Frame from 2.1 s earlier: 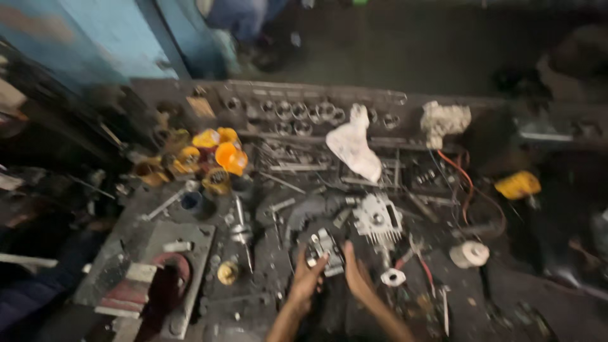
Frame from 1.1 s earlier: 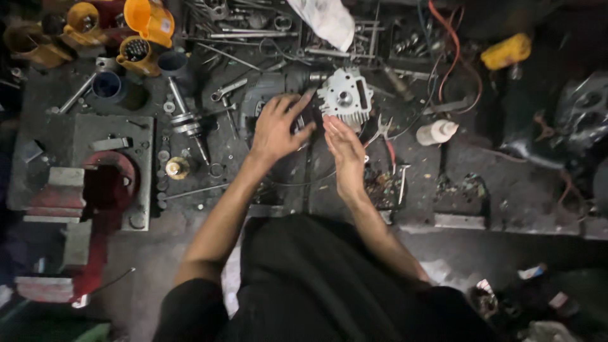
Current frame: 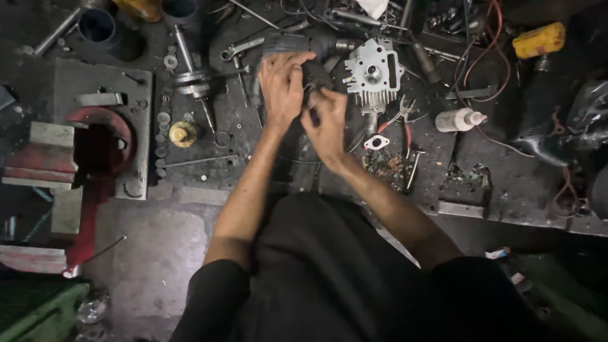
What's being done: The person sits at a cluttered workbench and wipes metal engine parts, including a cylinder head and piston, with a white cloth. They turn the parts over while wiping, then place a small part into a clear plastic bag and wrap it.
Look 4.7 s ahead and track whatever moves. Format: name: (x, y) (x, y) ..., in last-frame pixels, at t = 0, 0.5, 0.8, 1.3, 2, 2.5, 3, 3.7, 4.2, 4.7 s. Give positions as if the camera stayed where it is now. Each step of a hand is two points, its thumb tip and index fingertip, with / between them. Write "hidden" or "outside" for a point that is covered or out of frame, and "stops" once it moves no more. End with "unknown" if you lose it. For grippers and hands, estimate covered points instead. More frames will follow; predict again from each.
dark finned engine cylinder block: (313, 80) (314, 85) (321, 88) (323, 94) (320, 104) stops
white cloth: (373, 7) (373, 7) (373, 7) (373, 7) outside (361, 70) (278, 70) (288, 119) (248, 110) (271, 131)
left hand: (296, 68)/(311, 56) (305, 75)/(315, 59) (312, 82)/(322, 67) (330, 104)/(344, 88) (306, 75)/(312, 60) (311, 68)/(312, 39) (267, 74)/(288, 56) (261, 87)/(278, 78) (233, 68)/(252, 72) (273, 86)/(284, 105)
right hand: (311, 105)/(320, 94) (318, 101)/(327, 96) (313, 117)/(322, 104) (364, 97)/(351, 111) outside (306, 92)/(314, 4) (408, 153)/(325, 123) (311, 196)/(290, 115) (376, 169)/(354, 93) (258, 178)/(246, 105)

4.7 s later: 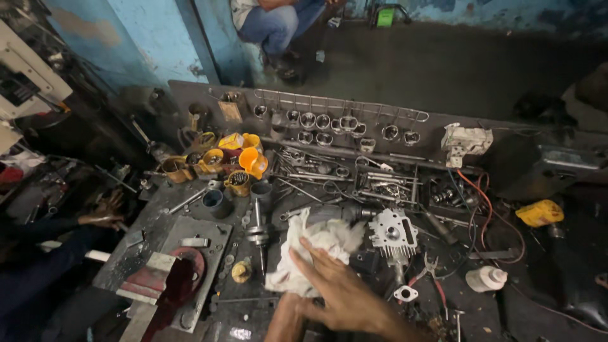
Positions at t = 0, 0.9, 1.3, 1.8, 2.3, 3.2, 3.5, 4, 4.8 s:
white cloth: (309, 252) (326, 293) (324, 340) outside outside outside hidden outside outside
left hand: (315, 237)/(322, 251) (318, 278)/(317, 280) (282, 266)/(286, 262) outside/(363, 322) outside unknown
right hand: (297, 305)/(296, 248) (316, 292)/(315, 261) (325, 340)/(317, 313) (447, 321)/(383, 287) outside outside outside outside outside

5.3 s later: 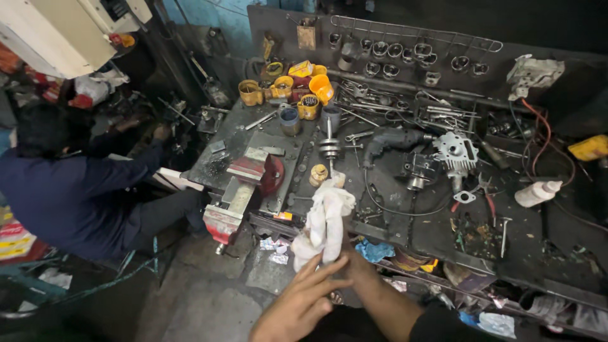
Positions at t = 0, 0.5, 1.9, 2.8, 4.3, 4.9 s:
white cloth: (325, 220) (274, 231) (273, 285) (254, 249) (223, 314) (358, 334)
left hand: (335, 305)/(346, 281) (162, 260)/(201, 228) (301, 260)/(306, 225) (264, 248)/(272, 231) (246, 323)/(269, 291) (307, 326)/(321, 300)
right hand: (328, 203)/(312, 197) (280, 238)/(271, 227) (313, 255)/(312, 236) (239, 300)/(238, 280) (249, 304)/(255, 295) (398, 327)/(389, 308)

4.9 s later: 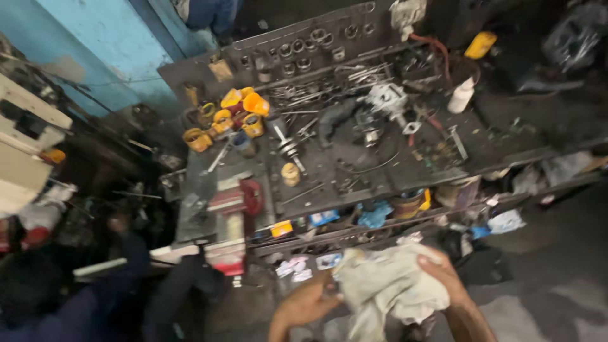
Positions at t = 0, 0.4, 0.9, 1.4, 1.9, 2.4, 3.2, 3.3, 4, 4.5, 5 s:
dark finned engine cylinder block: (369, 125) (369, 125) (369, 125) (369, 125) (365, 133) (343, 118) (344, 109) stops
white cloth: (389, 285) (458, 234) (441, 225) (354, 176) (373, 162) (346, 147) (407, 155) (405, 155) (373, 211) (374, 216) (394, 223)
silver cylinder head with intake pipe: (387, 99) (387, 99) (387, 99) (387, 99) (387, 99) (387, 99) (387, 99) (387, 99) (377, 145) (377, 146) (381, 149)
white plastic squeeze bottle: (461, 97) (461, 97) (461, 97) (461, 97) (461, 97) (461, 97) (458, 99) (458, 111) (417, 107) (407, 104) (395, 113)
left hand: (343, 303)/(344, 276) (473, 242)/(461, 220) (397, 206)/(422, 199) (351, 173)/(348, 174) (375, 151)/(353, 155) (343, 134)/(322, 134) (397, 135)/(415, 139) (398, 133)/(411, 139) (365, 185)/(375, 193) (376, 182)/(376, 189) (391, 190)/(392, 201)
right hand: (417, 260)/(403, 251) (479, 243)/(457, 216) (475, 266)/(426, 236) (410, 187)/(397, 179) (377, 144)/(378, 152) (374, 144)/(369, 141) (443, 125)/(445, 122) (447, 129)/(450, 127) (425, 96)/(410, 104) (414, 99)/(402, 101) (394, 116)/(392, 109)

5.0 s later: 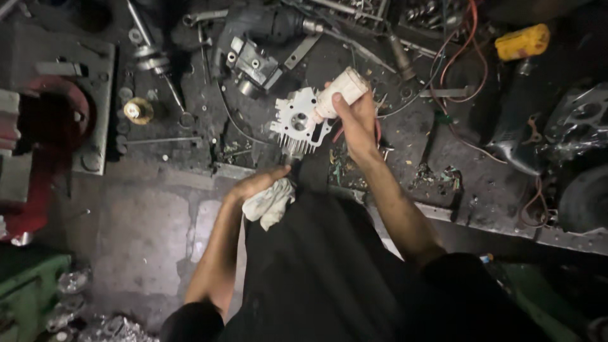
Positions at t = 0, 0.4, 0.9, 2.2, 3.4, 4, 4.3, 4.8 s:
white cloth: (270, 202) (273, 203) (272, 202) (265, 208) (281, 179) (281, 177) (281, 177) (261, 201)
silver cylinder head with intake pipe: (301, 121) (297, 125) (295, 124) (300, 120) (306, 105) (309, 106) (306, 108) (304, 113)
white plastic squeeze bottle: (340, 94) (312, 96) (308, 99) (344, 87) (343, 76) (339, 79) (329, 82) (363, 78)
left hand: (287, 169)/(288, 172) (288, 169)/(291, 171) (288, 167)/(293, 170) (279, 171)/(281, 150) (284, 134)/(283, 125) (285, 134)/(282, 125) (283, 135)/(284, 127) (275, 167)/(270, 147)
right hand: (336, 97)/(345, 77) (300, 110)/(320, 75) (296, 115)/(314, 76) (332, 96)/(361, 65) (326, 88)/(358, 56) (321, 92)/(350, 57) (311, 98)/(336, 64) (359, 85)/(381, 55)

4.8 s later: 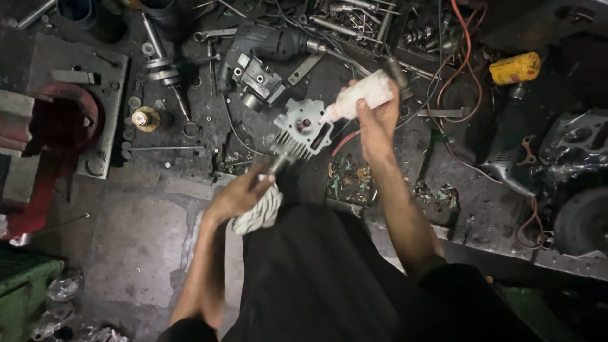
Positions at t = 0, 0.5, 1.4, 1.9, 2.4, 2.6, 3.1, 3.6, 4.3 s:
white cloth: (259, 211) (262, 221) (243, 227) (233, 134) (192, 136) (298, 133) (325, 173) (326, 224) (319, 197)
silver cylinder head with intake pipe: (304, 126) (291, 142) (296, 136) stops
white plastic squeeze bottle: (362, 96) (307, 124) (330, 81) (335, 87) stops
left hand: (274, 178)/(270, 159) (283, 197)/(274, 172) (266, 208)/(260, 201) (191, 140)/(205, 111) (169, 131)/(179, 111) (292, 154)/(294, 138) (323, 195)/(324, 188) (273, 207)/(262, 198) (270, 181)/(276, 171)
right hand: (358, 103)/(380, 76) (299, 144)/(312, 105) (327, 100)/(334, 79) (264, 119)/(256, 70) (280, 190)/(266, 156) (307, 141)/(306, 127) (341, 170)/(337, 150) (339, 201)/(328, 177) (364, 192)/(352, 171)

